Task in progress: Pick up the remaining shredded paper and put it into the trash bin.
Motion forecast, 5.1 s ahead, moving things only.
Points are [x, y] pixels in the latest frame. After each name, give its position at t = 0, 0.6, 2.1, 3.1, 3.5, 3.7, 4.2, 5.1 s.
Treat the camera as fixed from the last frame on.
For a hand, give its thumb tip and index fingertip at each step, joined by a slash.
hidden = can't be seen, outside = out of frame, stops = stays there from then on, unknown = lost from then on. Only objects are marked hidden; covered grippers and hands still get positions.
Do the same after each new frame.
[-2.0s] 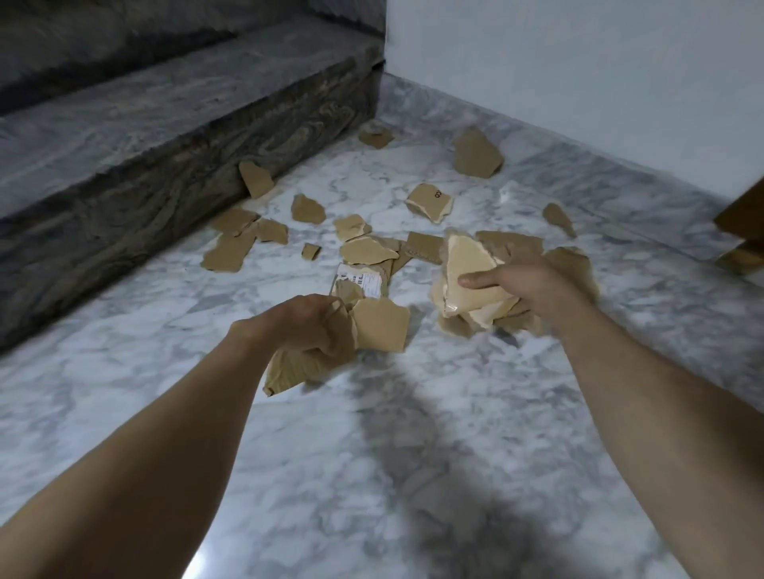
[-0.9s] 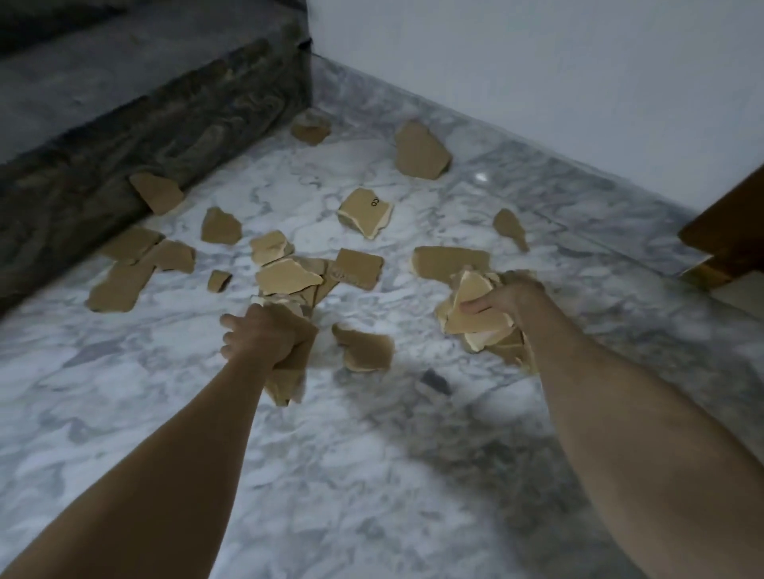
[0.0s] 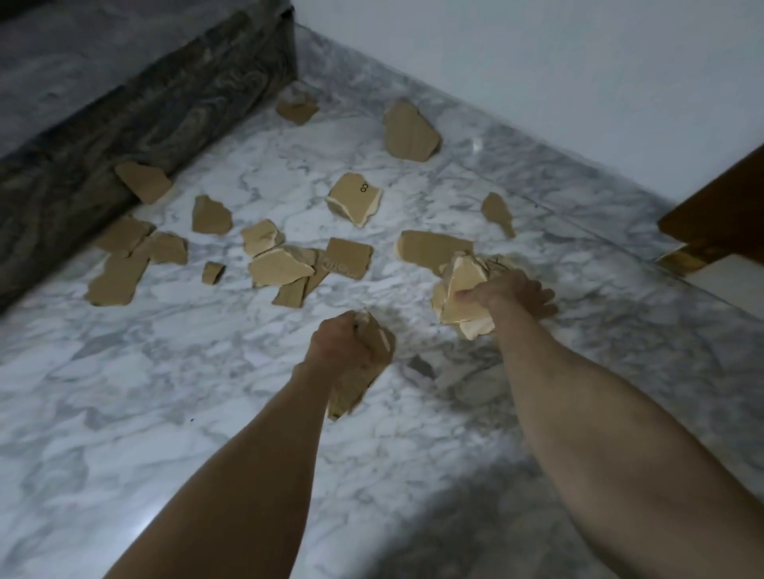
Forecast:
bunch of brown cardboard scraps: [358, 364] [303, 287] [271, 279] [142, 293] [131, 308] [124, 309] [107, 331] [126, 282]
bunch of light tan cardboard scraps: [468, 296] [426, 258] [334, 267] [207, 225] [193, 210] [140, 208] [126, 259] [152, 207]
left hand: [377, 345]/[361, 334] [319, 271]/[280, 243] [267, 241]/[250, 228] [148, 254]/[130, 261] [120, 279]/[92, 288] [116, 281]/[88, 295] [107, 292]/[99, 306] [127, 255]/[105, 260]
right hand: [455, 297]/[508, 290] [407, 266]/[454, 223] [320, 269]/[342, 222] [188, 241]/[208, 186] [176, 214]/[198, 183] [121, 211]/[152, 196] [121, 271]/[115, 214] [134, 214]/[150, 184]

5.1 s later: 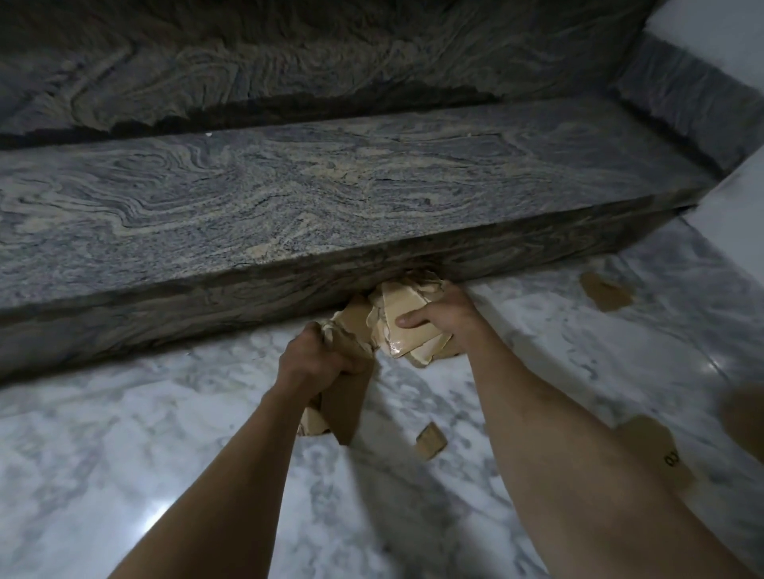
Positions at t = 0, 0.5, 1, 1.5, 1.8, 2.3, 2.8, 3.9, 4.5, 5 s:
bunch of brown cardboard scraps: [340, 382] [317, 422] [404, 456] [440, 468] [457, 463] [524, 491] [547, 482] [499, 510] outside [563, 469]
bunch of light tan cardboard scraps: [412, 320] [405, 367] [594, 413] [621, 475] [619, 480] outside outside outside [514, 534] [700, 498]
left hand: [363, 360]/[337, 341] [350, 410]/[343, 364] [444, 455]/[424, 420] [461, 425]/[434, 417] [482, 420]/[452, 420] [550, 472]/[518, 433] [566, 469]/[531, 454] [531, 498]/[482, 476] [431, 559]/[388, 547] [602, 455]/[540, 431]
right hand: [395, 323]/[421, 293] [400, 376]/[406, 354] [574, 405]/[583, 395] [613, 467]/[686, 451] [601, 467]/[682, 456] outside outside [739, 572]/[735, 539] [505, 551]/[490, 458] [697, 495]/[694, 465]

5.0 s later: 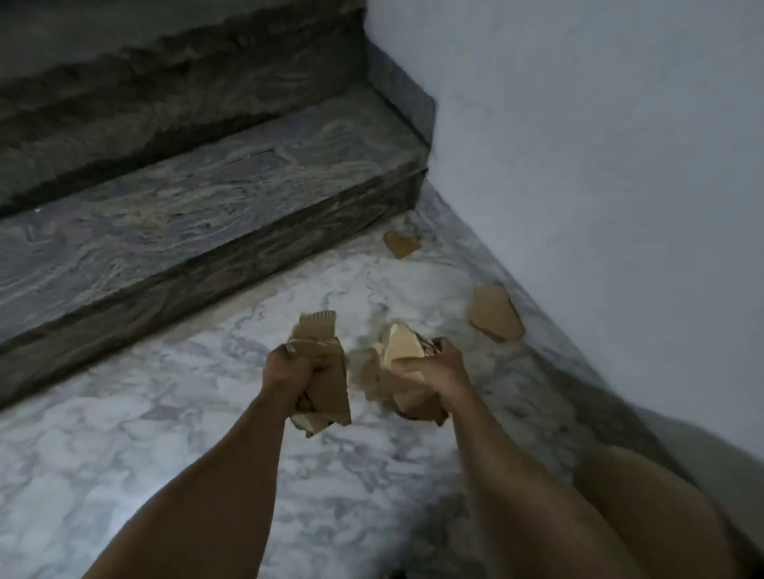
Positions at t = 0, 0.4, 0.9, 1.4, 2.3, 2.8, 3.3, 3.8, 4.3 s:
bunch of brown cardboard scraps: [320, 376] [413, 279] [409, 268] [430, 284] hidden hidden hidden hidden hidden
bunch of light tan cardboard scraps: [406, 370] [489, 344] [464, 336] [470, 340] hidden hidden hidden hidden hidden
left hand: [331, 362]/[316, 357] [430, 259]/[410, 252] [419, 245]/[390, 235] [453, 273]/[431, 264] unknown
right hand: [389, 369]/[416, 352] [487, 327]/[508, 316] [460, 304]/[503, 324] [469, 309]/[496, 319] unknown

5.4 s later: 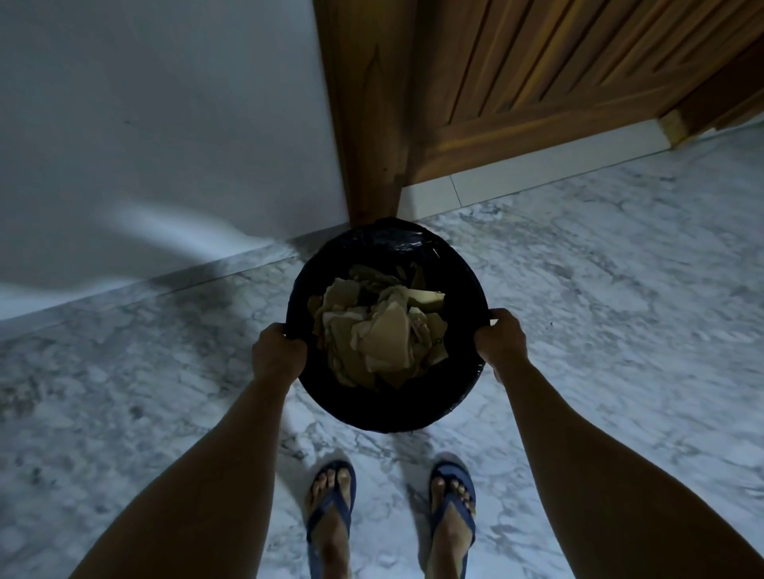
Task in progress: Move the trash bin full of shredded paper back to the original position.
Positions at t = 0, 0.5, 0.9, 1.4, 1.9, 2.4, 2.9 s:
pink trash bin with black liner: [387, 325] [536, 304] hidden hidden hidden hidden hidden
left hand: [295, 341]/[292, 334] [333, 307]/[338, 277] unknown
right hand: [479, 329]/[482, 316] [743, 391]/[712, 339] unknown

